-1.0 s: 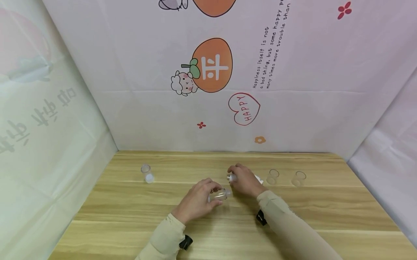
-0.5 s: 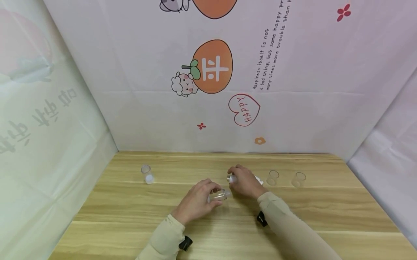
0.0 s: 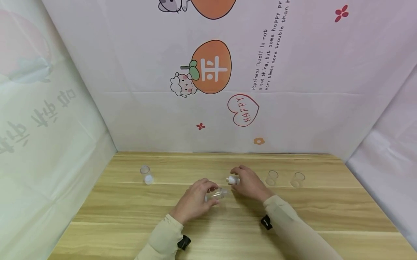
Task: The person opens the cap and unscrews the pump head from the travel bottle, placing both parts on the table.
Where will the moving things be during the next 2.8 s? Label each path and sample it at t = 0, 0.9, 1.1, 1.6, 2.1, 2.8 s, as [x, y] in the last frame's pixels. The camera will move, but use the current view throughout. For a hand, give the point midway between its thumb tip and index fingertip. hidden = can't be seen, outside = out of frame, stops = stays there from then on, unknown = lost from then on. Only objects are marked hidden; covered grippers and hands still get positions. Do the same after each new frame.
clear plastic travel bottle: [216, 195] [196, 177] [192, 174] [185, 172] [183, 173] [181, 172]
left hand: [223, 195] [204, 177] [200, 174] [191, 170] [188, 169] [187, 169]
right hand: [236, 180] [240, 185] [241, 187] [241, 190] stops

